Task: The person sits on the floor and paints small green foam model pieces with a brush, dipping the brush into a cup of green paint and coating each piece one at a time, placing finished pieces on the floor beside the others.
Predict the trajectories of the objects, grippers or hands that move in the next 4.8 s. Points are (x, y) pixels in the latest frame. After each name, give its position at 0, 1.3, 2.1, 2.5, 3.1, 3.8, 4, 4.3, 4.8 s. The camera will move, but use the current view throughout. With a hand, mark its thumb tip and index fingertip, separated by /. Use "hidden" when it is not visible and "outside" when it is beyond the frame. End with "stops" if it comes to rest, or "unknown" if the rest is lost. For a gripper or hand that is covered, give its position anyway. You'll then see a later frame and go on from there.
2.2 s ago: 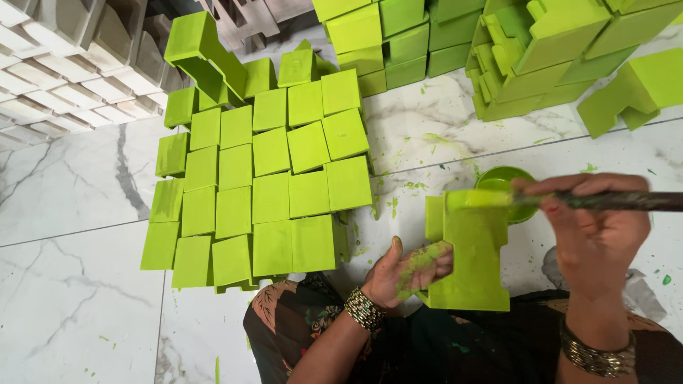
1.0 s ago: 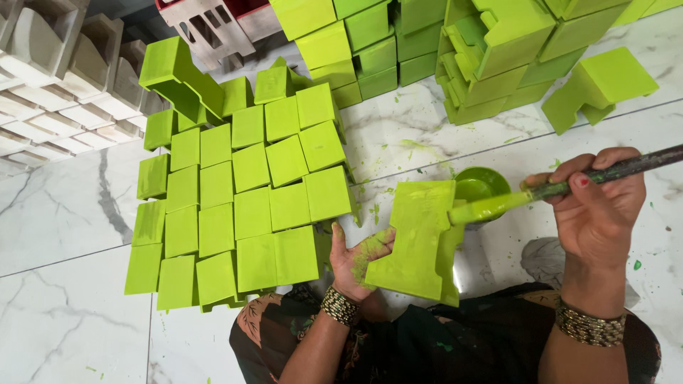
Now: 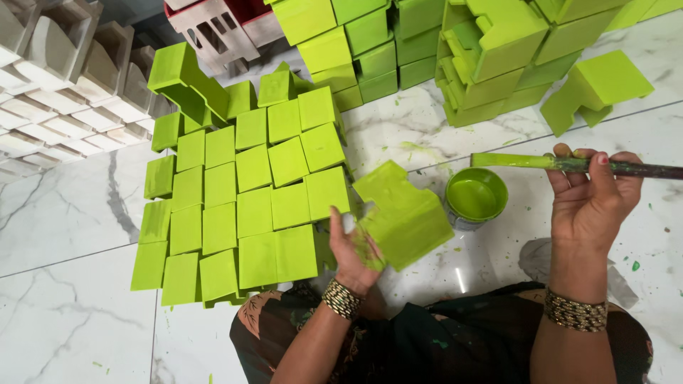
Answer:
paintbrush with dark handle: (582, 165) (563, 191) (569, 185) (551, 183) (528, 235) (530, 237) (527, 228) (533, 216) (557, 185)
green U-shaped foam piece: (401, 217) (394, 243) (388, 244) (382, 238) (379, 235) (376, 232) (370, 230) (370, 231) (367, 236)
left hand: (331, 214)/(387, 209) (319, 207)/(396, 213) (312, 215)/(389, 224) (307, 211)/(382, 216) (306, 212)/(376, 208) (301, 210)/(371, 207) (298, 210)/(367, 205) (295, 212)/(364, 204) (289, 214)/(366, 216)
right hand: (598, 157)/(609, 162) (563, 198)/(577, 186) (531, 184)/(565, 178) (551, 177)/(565, 177) (500, 233)/(541, 217) (506, 240)/(545, 225) (501, 230)/(534, 219) (491, 223)/(520, 203) (545, 178)/(573, 179)

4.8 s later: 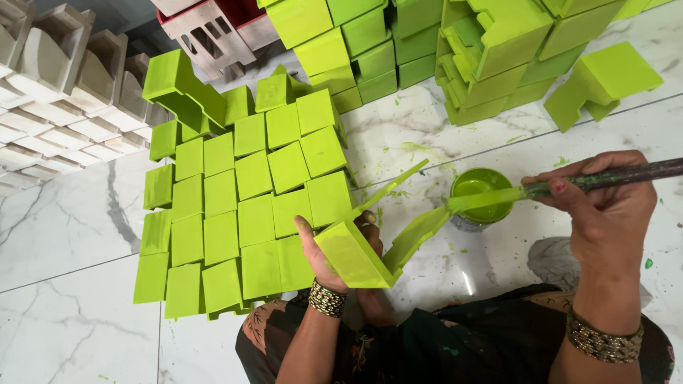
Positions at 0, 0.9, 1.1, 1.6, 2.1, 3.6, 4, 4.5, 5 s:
paintbrush with dark handle: (568, 186) (552, 197) (567, 176) (585, 161) (565, 184) (496, 357) (454, 372) (496, 357) (502, 355)
green U-shaped foam piece: (371, 242) (386, 251) (385, 252) (368, 201) (364, 180) (354, 180) (357, 187) (356, 197) (360, 199)
left hand: (292, 222)/(370, 222) (306, 224)/(379, 228) (304, 222)/(382, 232) (300, 206)/(347, 175) (275, 218)/(336, 177) (267, 267)/(334, 182) (278, 293)/(343, 195) (280, 304)/(347, 198) (267, 298)/(339, 193)
right hand: (554, 178)/(584, 179) (536, 195)/(570, 195) (558, 169)/(592, 171) (591, 155)/(618, 153) (552, 181)/(581, 177) (475, 363)/(528, 382) outside (472, 355)/(517, 381) (486, 351)/(531, 377)

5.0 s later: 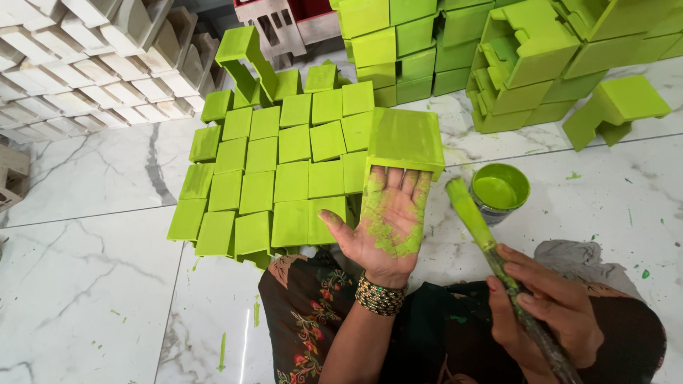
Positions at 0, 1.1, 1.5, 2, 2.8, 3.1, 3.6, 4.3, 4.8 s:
paintbrush with dark handle: (508, 279) (573, 265) (572, 220) (540, 235) (559, 262) (557, 251) (567, 245) (566, 246) (560, 241)
green U-shaped foam piece: (406, 144) (407, 157) (411, 182) (407, 194) (399, 180) (404, 181) (394, 175) (267, 112) (250, 119)
left hand: (316, 211)/(385, 142) (339, 223)/(388, 165) (313, 198)/(380, 177) (317, 197)/(381, 183) (310, 183)/(372, 165) (313, 183)/(374, 164) (312, 187)/(363, 161) (178, 174)/(239, 119) (164, 157)/(225, 119)
right hand: (494, 279)/(531, 293) (563, 263)/(598, 284) (589, 232)/(613, 237) (539, 227)/(566, 233) (556, 254)/(585, 263) (562, 249)/(589, 259) (575, 241)/(582, 250) (574, 242)/(585, 250) (580, 238)/(582, 240)

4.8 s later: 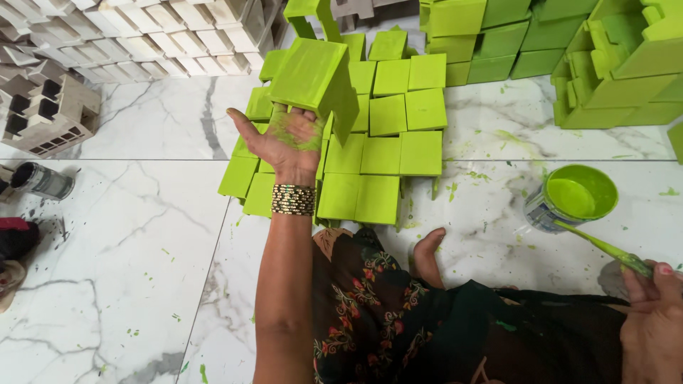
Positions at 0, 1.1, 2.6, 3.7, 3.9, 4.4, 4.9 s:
paintbrush with dark handle: (635, 263) (645, 282) hidden hidden (633, 268) (631, 269) outside
green U-shaped foam piece: (314, 83) (481, 85) (202, 231) (228, 222) stops
left hand: (227, 113)/(287, 80) (398, 93)/(450, 79) (122, 284)/(177, 240) (191, 260)/(212, 216) (195, 259)/(213, 220) (206, 255)/(240, 235) (341, 153)/(374, 141)
right hand: (663, 265)/(664, 268) (653, 277)/(660, 290) unknown

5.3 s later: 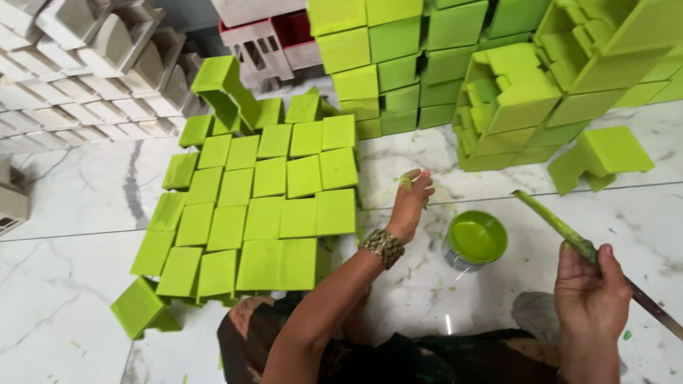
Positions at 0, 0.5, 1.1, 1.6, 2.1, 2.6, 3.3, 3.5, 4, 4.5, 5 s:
paintbrush with dark handle: (596, 258) (603, 271) (599, 268) (592, 258) (515, 221) (512, 210) (504, 227) (509, 226) (556, 226) (539, 224) (550, 228)
green U-shaped foam piece: (516, 90) (519, 85) (488, 85) (422, 217) (418, 264) (413, 246) (407, 237) stops
left hand: (429, 170)/(421, 164) (522, 110)/(487, 92) (471, 105)/(457, 91) (402, 199)/(404, 201) (397, 243)/(403, 249) (391, 239)/(395, 243) (389, 241)/(399, 239) (391, 240)/(399, 241) (393, 239)/(396, 249) (393, 239)/(402, 244) (393, 241)/(400, 239)
right hand: (610, 245)/(609, 248) (607, 259)/(608, 268) (600, 255)/(601, 264) (568, 240)/(584, 245) (489, 222)/(496, 218) (493, 217)/(498, 211) (488, 244)/(492, 235) (482, 234)/(484, 225) (524, 228)/(531, 225) (513, 225)/(518, 219) (535, 227)/(546, 226)

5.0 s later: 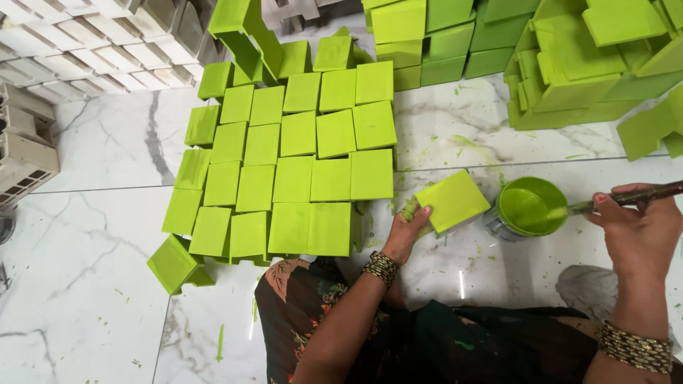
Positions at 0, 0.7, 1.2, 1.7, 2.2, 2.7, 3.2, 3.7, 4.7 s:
paintbrush with dark handle: (617, 199) (613, 195) (629, 193) (604, 187) (596, 191) (622, 191) (643, 201) (637, 202) (645, 200)
green U-shaped foam piece: (451, 202) (451, 202) (448, 201) (448, 200) (448, 200) (449, 199) (447, 199) (440, 209) (431, 217)
left hand: (429, 206)/(435, 203) (428, 209)/(434, 201) (427, 211)/(429, 199) (429, 209)/(432, 200) (429, 207)/(434, 203) (430, 208)/(435, 204) (429, 202)/(435, 198) (421, 205)/(432, 201) (395, 198)/(423, 199)
right hand: (598, 198)/(612, 197) (596, 191)/(610, 194) (589, 190)/(607, 194) (563, 196)/(577, 192) (563, 189)/(575, 188) (586, 192)/(599, 190) (610, 210)/(627, 195) (621, 204)/(641, 197) (627, 202)/(654, 191)

